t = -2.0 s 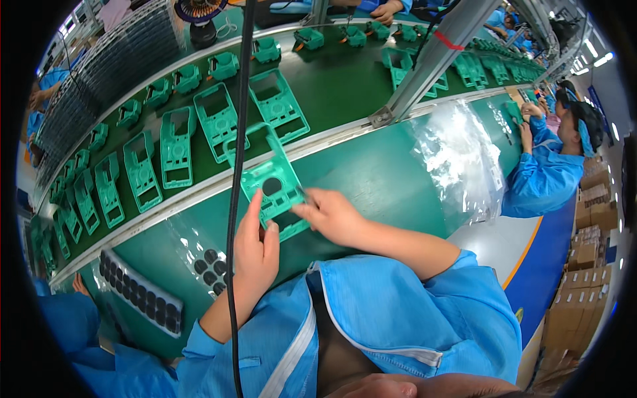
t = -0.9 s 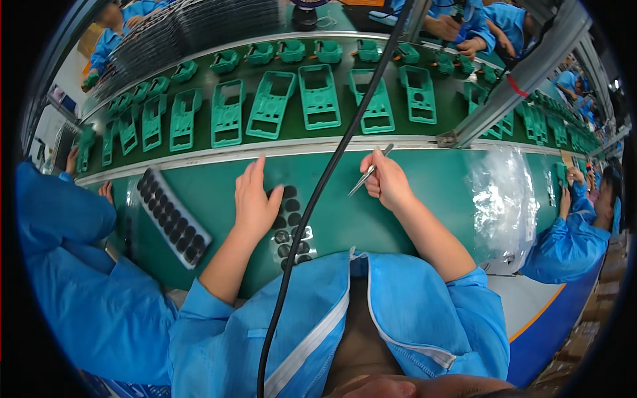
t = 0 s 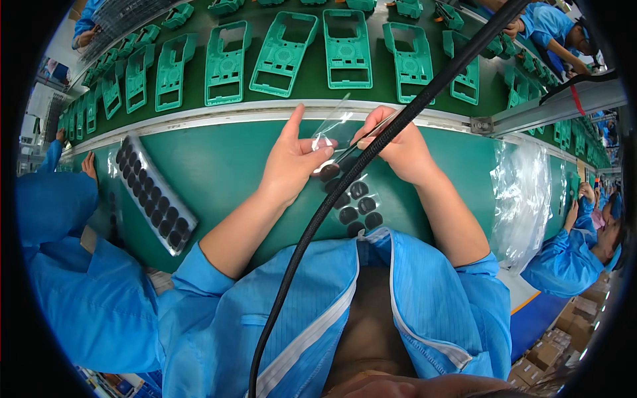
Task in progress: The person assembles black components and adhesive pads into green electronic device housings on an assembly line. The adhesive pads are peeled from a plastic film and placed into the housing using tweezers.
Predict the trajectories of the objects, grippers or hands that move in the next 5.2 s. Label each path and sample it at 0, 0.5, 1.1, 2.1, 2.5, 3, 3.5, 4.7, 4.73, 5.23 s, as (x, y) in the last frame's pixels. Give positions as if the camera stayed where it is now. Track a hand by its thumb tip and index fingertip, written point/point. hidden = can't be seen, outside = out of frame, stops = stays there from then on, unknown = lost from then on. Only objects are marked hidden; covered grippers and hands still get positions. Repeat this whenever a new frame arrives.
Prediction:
metal tweezers: (366, 136) (378, 135) (374, 136) (390, 136) (395, 122) (389, 144) (379, 163) hidden hidden hidden
clear plastic film with black pads: (346, 179) (350, 176) (347, 183) (241, 181) stops
green plastic housing: (284, 55) (284, 55) (284, 55) (284, 55) (301, 57) (333, 175) (322, 171) hidden hidden (323, 169)
round black adhesive pad: hidden hidden (339, 179) (345, 155) (349, 137) (344, 169) (331, 183) (323, 187) (323, 186) hidden
left hand: (328, 149)/(297, 111) (346, 152)/(323, 115) (347, 159)/(332, 119) (252, 109)/(251, 75) (290, 57)/(270, 30) (308, 189)/(289, 133) (308, 203)/(296, 143) unknown
right hand: (360, 141)/(366, 133) (375, 135)/(383, 125) (362, 145)/(370, 138) (382, 135)/(390, 134) (390, 119)/(398, 117) (384, 141)/(394, 137) (362, 166)/(376, 162) (354, 168)/(365, 164) stops

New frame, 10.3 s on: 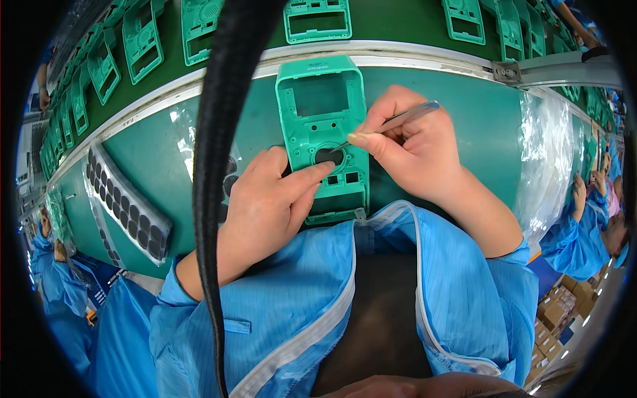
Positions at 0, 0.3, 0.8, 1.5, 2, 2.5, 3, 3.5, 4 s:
metal tweezers: (388, 124) (390, 125) (390, 122) (401, 139) (410, 142) (374, 138) (374, 115) outside (368, 122)
green plastic housing: (323, 139) (324, 139) (330, 139) (332, 140) (330, 138) (333, 138) (328, 117) (489, 7) outside
round black adhesive pad: (329, 156) (329, 156) (332, 154) (335, 152) (333, 150) (337, 143) (334, 132) hidden hidden
left hand: (311, 186)/(325, 168) (310, 185)/(331, 165) (308, 185)/(340, 159) (309, 189)/(329, 149) (312, 186)/(329, 165) (312, 178)/(308, 134) (317, 198)/(258, 123) (213, 150)/(179, 102) (241, 143)/(183, 96)
right hand: (356, 137)/(369, 139) (356, 137)/(370, 137) (360, 134)/(374, 131) (370, 150)/(381, 148) (374, 155)/(384, 150) (360, 159)/(381, 154) (349, 143)/(359, 119) outside (388, 30)/(352, 89)

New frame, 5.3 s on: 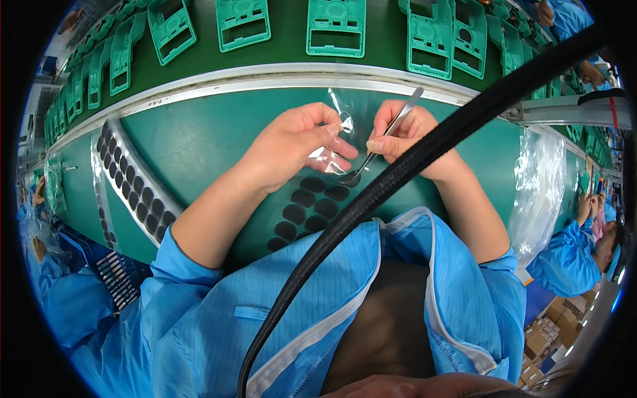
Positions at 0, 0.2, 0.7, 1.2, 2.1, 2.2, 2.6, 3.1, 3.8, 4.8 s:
metal tweezers: (389, 130) (396, 125) (445, 116) (418, 148) (364, 208) (375, 214) (426, 127) (440, 115) (428, 139) (427, 139)
clear plastic film with black pads: (317, 184) (321, 184) (317, 181) (303, 141) stops
green plastic housing: (243, 20) (243, 20) (243, 20) (243, 20) (243, 20) (243, 20) outside (400, 156) (389, 153) (386, 154)
round black adhesive pad: (349, 179) (352, 174) (386, 214) (368, 204) (333, 185) (334, 186) (362, 136) (389, 150) (379, 166) (376, 166)
left hand: (339, 125)/(338, 133) (337, 123)/(337, 130) (320, 132)/(326, 106) (351, 188)/(339, 178) (265, 73)/(243, 42) (257, 54)/(231, 29) (261, 12)/(260, 13) (347, 187)/(338, 127) (340, 188)/(343, 120) (340, 188)/(344, 119)
right hand: (369, 144)/(381, 139) (377, 135)/(387, 129) (412, 162)/(421, 146) (386, 147)/(400, 136) (365, 217)/(375, 218) (361, 215)/(371, 216) (395, 130)/(404, 133) (419, 119)/(438, 112) (402, 147)/(422, 140) (398, 147)/(418, 142)

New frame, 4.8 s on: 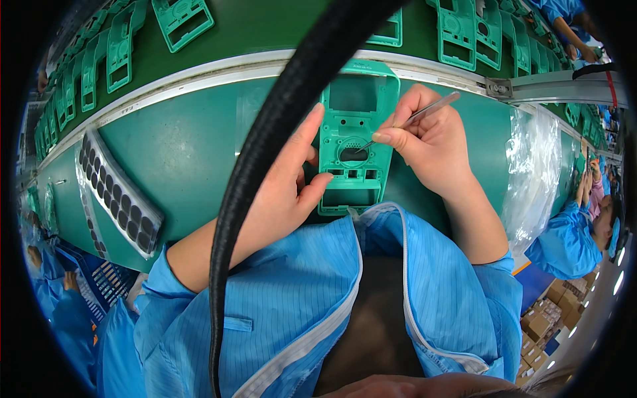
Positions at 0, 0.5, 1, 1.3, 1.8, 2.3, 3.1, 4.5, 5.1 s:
metal tweezers: (408, 121) (410, 122) (414, 121) (413, 120) (412, 120) (413, 120) (422, 126) outside (376, 121)
clear plastic film with black pads: (246, 124) (246, 124) (246, 124) (246, 124) (246, 124) (246, 124) (246, 124) (246, 124) (309, 169)
green plastic housing: (356, 139) (355, 137) (353, 137) (351, 137) (351, 136) (352, 136) (352, 136) (427, 6) (443, 15)
left hand: (317, 181)/(315, 106) (318, 182)/(317, 107) (319, 179)/(342, 152) (332, 193)/(347, 166) (336, 193)/(348, 163) (332, 191)/(357, 161) (332, 189)/(353, 148) (274, 130)/(245, 78) (309, 122)/(322, 103)
right hand: (376, 133)/(398, 126) (374, 133)/(395, 129) (373, 136)/(394, 133) (373, 134)/(392, 133) (374, 134)/(394, 134) (379, 134)/(397, 129) (387, 135)/(401, 133) outside (415, 89)/(400, 96)

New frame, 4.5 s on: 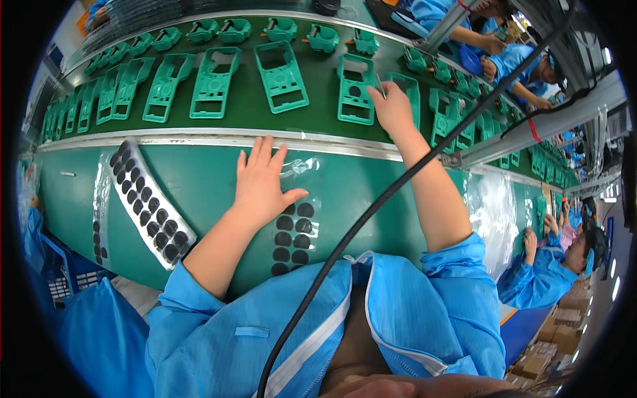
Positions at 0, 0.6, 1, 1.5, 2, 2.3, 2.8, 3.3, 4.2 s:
metal tweezers: (380, 86) (366, 183) (365, 191) (357, 182) (349, 189) (356, 192) (346, 178) (341, 175) (343, 173)
clear plastic film with black pads: (296, 221) (322, 212) (311, 214) (314, 215) (311, 210) (310, 217) (260, 222) stops
green plastic housing: (214, 82) (214, 82) (214, 82) (214, 82) (214, 82) (214, 82) (214, 82) (245, 76) (306, 85)
green plastic housing: (168, 88) (168, 88) (168, 88) (168, 88) (168, 88) (168, 88) (168, 88) (168, 88) (230, 89)
round black adhesive pad: hidden (333, 205) (320, 208) (323, 214) (322, 222) (320, 221) (316, 207) (309, 205) (313, 200)
left hand: (295, 186)/(281, 145) (321, 183)/(328, 171) (299, 177)/(320, 185) (303, 182)/(323, 190) (312, 194)/(322, 200) (311, 191)/(320, 194) (228, 195)/(214, 160) (236, 88)/(229, 73) (223, 101)/(221, 103)
right hand: (371, 89)/(381, 88) (391, 162)/(381, 168) (355, 196)/(358, 189) (349, 188)/(354, 179) (340, 198)/(343, 188) (343, 203)/(348, 194) (342, 181)/(348, 174) (333, 178)/(340, 173) (338, 177)/(345, 170)

